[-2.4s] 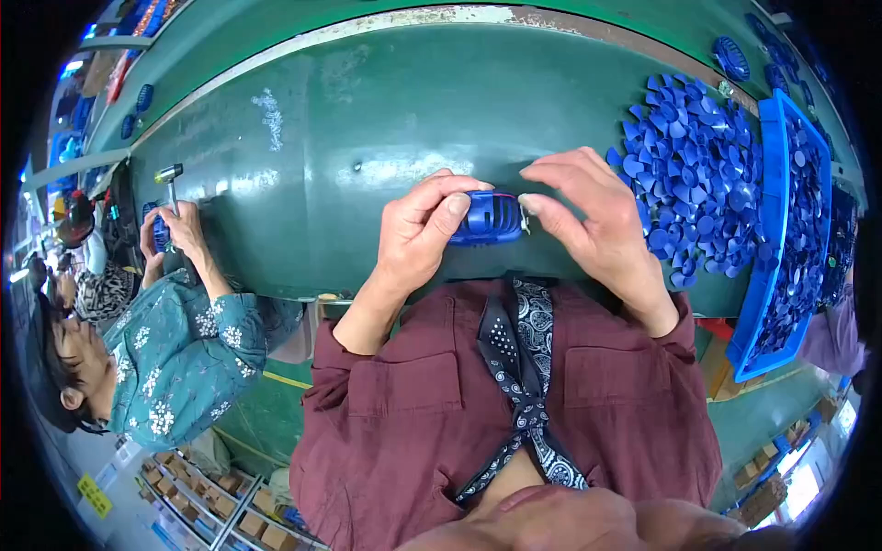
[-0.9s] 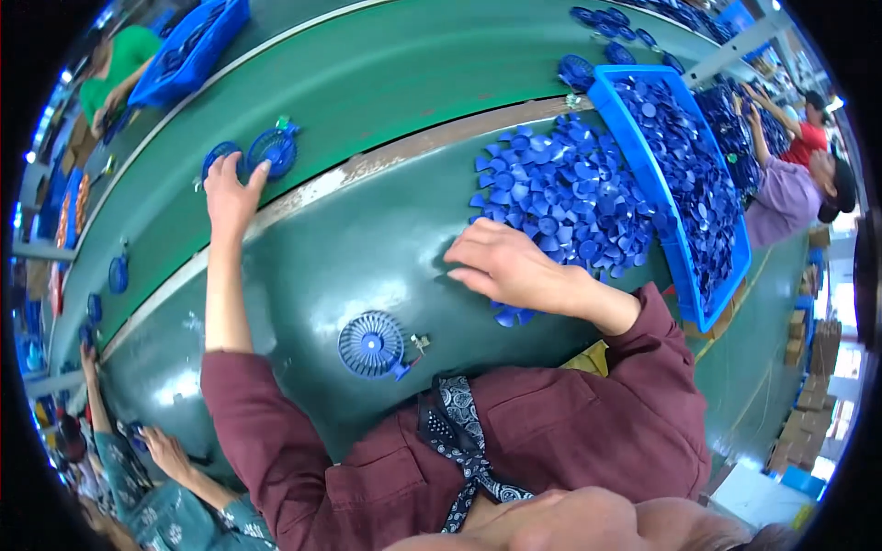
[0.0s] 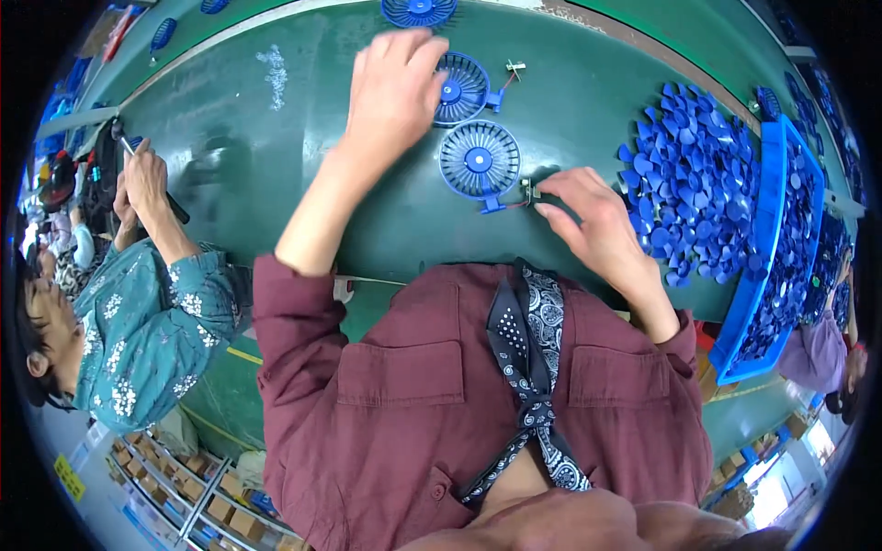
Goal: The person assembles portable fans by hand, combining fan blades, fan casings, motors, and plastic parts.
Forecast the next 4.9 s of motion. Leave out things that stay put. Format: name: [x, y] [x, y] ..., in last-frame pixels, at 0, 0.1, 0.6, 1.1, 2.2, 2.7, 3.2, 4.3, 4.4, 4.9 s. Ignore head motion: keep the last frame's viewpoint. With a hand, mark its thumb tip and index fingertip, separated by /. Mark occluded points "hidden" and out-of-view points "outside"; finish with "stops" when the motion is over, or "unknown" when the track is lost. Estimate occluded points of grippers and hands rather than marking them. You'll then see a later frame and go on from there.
blue fan casing with wired circuit board: [478, 160] [478, 160] [484, 177] [497, 187] [493, 180] [499, 189] [514, 251] [508, 219] [508, 219] [517, 236]
left hand: [439, 73]/[443, 43] [448, 131]/[449, 104] [516, 223]/[507, 196] [510, 229]/[504, 205] [425, 188]/[422, 160] [474, 184]/[450, 166] [500, 222]/[482, 195] [489, 183]/[501, 136] [484, 185]/[475, 152] [507, 216]/[508, 196]
right hand: [548, 212]/[549, 192] [545, 215]/[545, 195] [489, 153]/[481, 134] [299, 106]/[297, 99] [520, 136]/[510, 129] [533, 165]/[525, 155] [542, 184]/[532, 173] [587, 156]/[581, 152] [582, 155]/[578, 150] [589, 168]/[581, 161]

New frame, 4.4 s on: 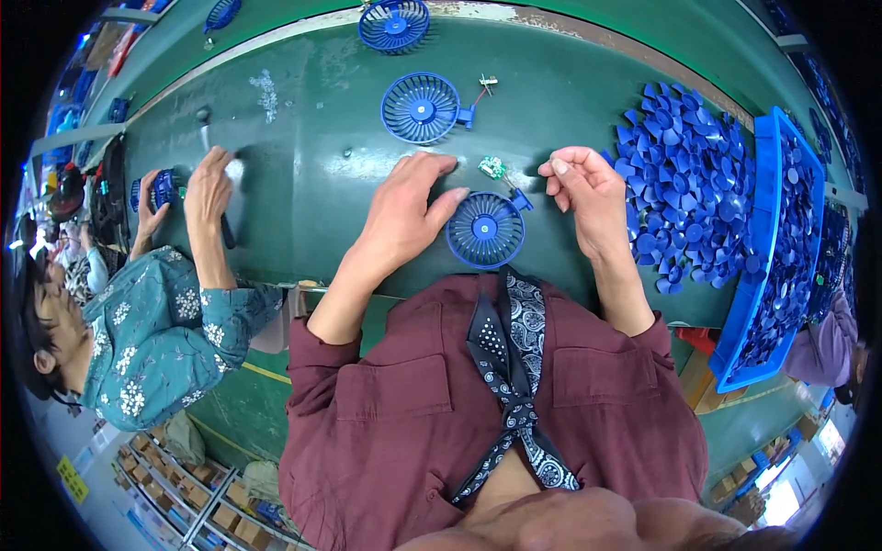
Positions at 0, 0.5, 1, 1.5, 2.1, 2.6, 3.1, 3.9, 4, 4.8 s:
blue fan casing with wired circuit board: [485, 229] [494, 246] [477, 219] [483, 214] [479, 213] [476, 212] [474, 216] [487, 252] stops
left hand: [460, 198]/[451, 166] [485, 227]/[486, 207] [467, 219]/[471, 186] [463, 216]/[475, 186] [457, 215]/[470, 185] [452, 215]/[464, 183] [450, 219]/[463, 191] [488, 237]/[487, 211] [488, 239]/[487, 212] [485, 245]/[484, 213]
right hand: [558, 163]/[554, 158] [560, 175]/[553, 169] [545, 192]/[535, 189] [537, 189]/[525, 188] [530, 194]/[513, 186] [524, 200]/[508, 186] [519, 205]/[503, 188] [531, 230]/[521, 215] [530, 231]/[522, 217] [530, 238]/[522, 213]

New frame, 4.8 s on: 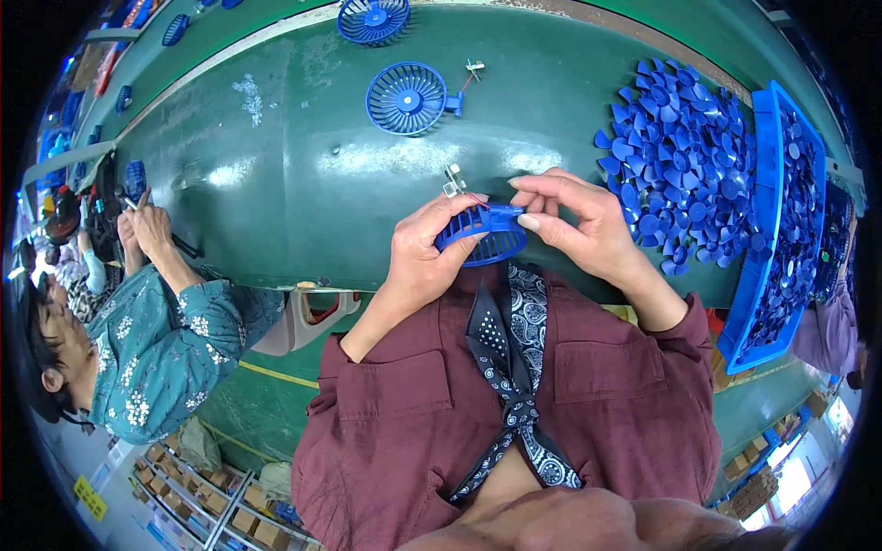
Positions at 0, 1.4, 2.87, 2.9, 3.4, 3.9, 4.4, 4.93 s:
blue fan casing with wired circuit board: [482, 234] [474, 217] [474, 218] [472, 207] [523, 187] stops
blue fan casing with wired circuit board: hidden hidden hidden hidden outside outside [336, 101] [325, 114]
blue fan casing with wired circuit board: hidden hidden outside outside outside outside [534, 32] [524, 39]
left hand: [483, 233]/[480, 199] [471, 236]/[453, 173] [464, 200]/[461, 185] [461, 183]/[458, 173] [480, 80]/[468, 36] outside [360, 106]/[354, 85] [507, 27]/[490, 23]
right hand: [528, 223]/[519, 198] [510, 234]/[510, 209] [562, 178]/[565, 145] [589, 162]/[595, 133] [620, 128]/[627, 122] outside [621, 119]/[626, 105] [613, 190]/[624, 176]

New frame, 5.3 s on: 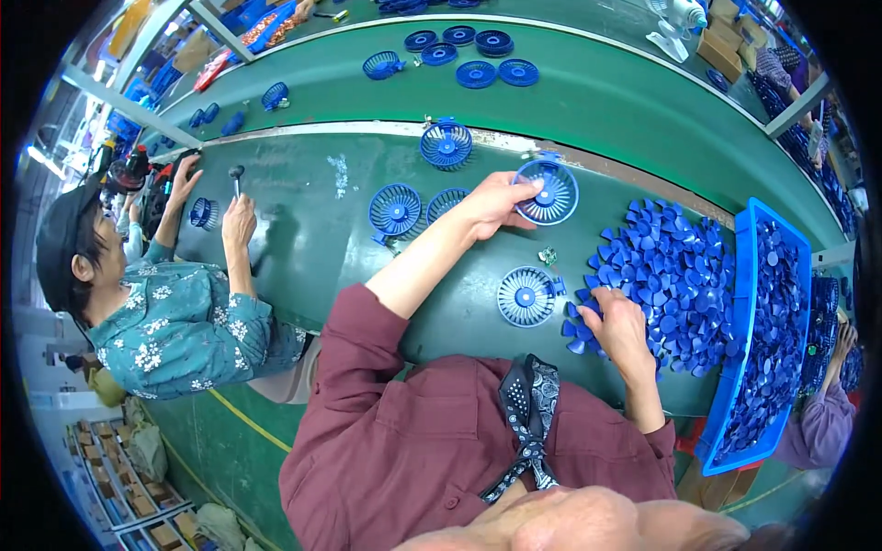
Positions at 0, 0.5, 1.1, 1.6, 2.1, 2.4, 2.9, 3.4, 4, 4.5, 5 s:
blue fan casing with wired circuit board: [526, 296] [526, 296] [526, 296] [526, 296] [526, 296] [526, 296] [554, 279] [509, 241] stops
blue fan casing with wired circuit board: [546, 191] [524, 226] [538, 237] [550, 252] [569, 260] [634, 173] [672, 164] stops
blue plastic fan blade: hidden [576, 302] [605, 262] [558, 248] [575, 257] [638, 176] [672, 164] stops
blue plastic fan blade: hidden hidden hidden hidden hidden hidden hidden [583, 236] [553, 246] [542, 301] [543, 296]
left hand: [542, 182]/[544, 192] [521, 223]/[527, 217] [523, 219]/[531, 228] [544, 253]/[544, 243] [554, 264]/[548, 248] [570, 239]/[567, 214] [537, 257]/[536, 245] [488, 224]/[499, 230] [494, 237]/[495, 235] [494, 240]/[494, 239] [485, 221]/[504, 234]
right hand: [585, 314]/[598, 296] [584, 323]/[582, 294] [606, 284]/[616, 250] [548, 275]/[553, 244] [549, 276]/[561, 256] [626, 181]/[624, 182] [640, 229]/[643, 222] [600, 226]/[597, 226] [559, 266]/[553, 242] [559, 288]/[563, 273] [546, 314]/[550, 284]

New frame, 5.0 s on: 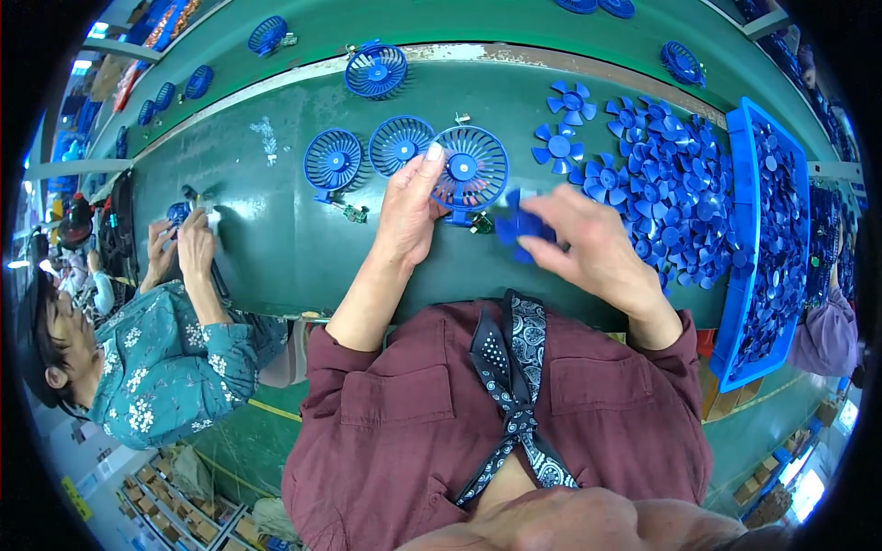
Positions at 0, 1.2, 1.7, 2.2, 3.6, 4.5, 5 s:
blue fan casing with wired circuit board: [466, 167] [676, 9] stops
blue fan casing with wired circuit board: outside outside outside [490, 143] [490, 124] [567, 42] [603, 6]
blue fan casing with wired circuit board: [267, 36] [267, 36] [267, 36] [267, 36] [267, 36] [267, 36] [413, 1]
blue plastic fan blade: [522, 227] [676, 9] stops
blue plastic fan blade: [558, 147] [558, 147] [558, 147] [558, 147] [493, 137] [566, 47] [603, 6]
blue plastic fan blade: hidden hidden hidden hidden hidden [573, 165] [551, 169]
left hand: [434, 148]/[461, 157] [490, 28]/outside [507, 30]/[502, 29] [507, 114]/[513, 97] [495, 131]/[501, 132] [462, 51]/[442, 37] [393, 8]/[386, 11]
right hand: [530, 244]/[528, 209] [597, 90]/[595, 74] [568, 116]/[567, 105] [556, 209]/[545, 191] [506, 165]/[504, 131] [572, 77]/[576, 73] [560, 186]/[554, 164]

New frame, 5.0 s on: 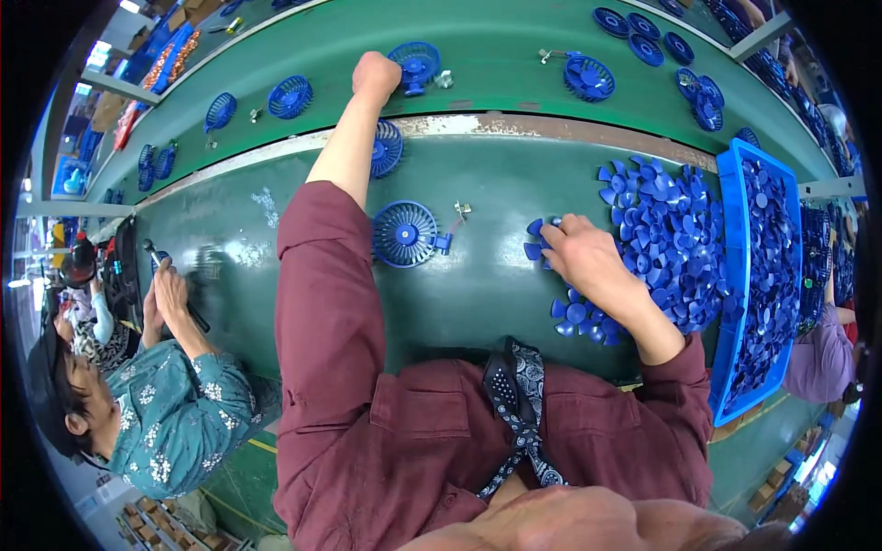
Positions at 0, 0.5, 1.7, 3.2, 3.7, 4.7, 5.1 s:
blue fan casing with wired circuit board: [384, 147] [384, 147] [384, 147] [419, 132] [500, 204] [606, 77] [625, 63]
blue fan casing with wired circuit board: [413, 65] [457, 181] [481, 240] [600, 108] stops
blue fan casing with wired circuit board: [289, 96] [289, 96] [289, 96] [289, 96] [289, 96] [446, 67] [464, 161]
blue plastic fan blade: [547, 240] [542, 230] [480, 230] [600, 108] stops
blue plastic fan blade: hidden hidden hidden [523, 237] [499, 219] [606, 77] [625, 63]
left hand: [394, 67]/[386, 70] [431, 145]/[452, 159] [481, 225]/[474, 211] [399, 122]/[400, 125] [475, 177]/[496, 191] [462, 100]/[453, 73] [424, 166]/[433, 162]
right hand: [556, 256]/[550, 235] [540, 253]/[547, 219] [486, 238]/[495, 225] [528, 246]/[532, 228] [509, 233]/[512, 208] [606, 96]/[612, 108] [603, 191]/[599, 173]

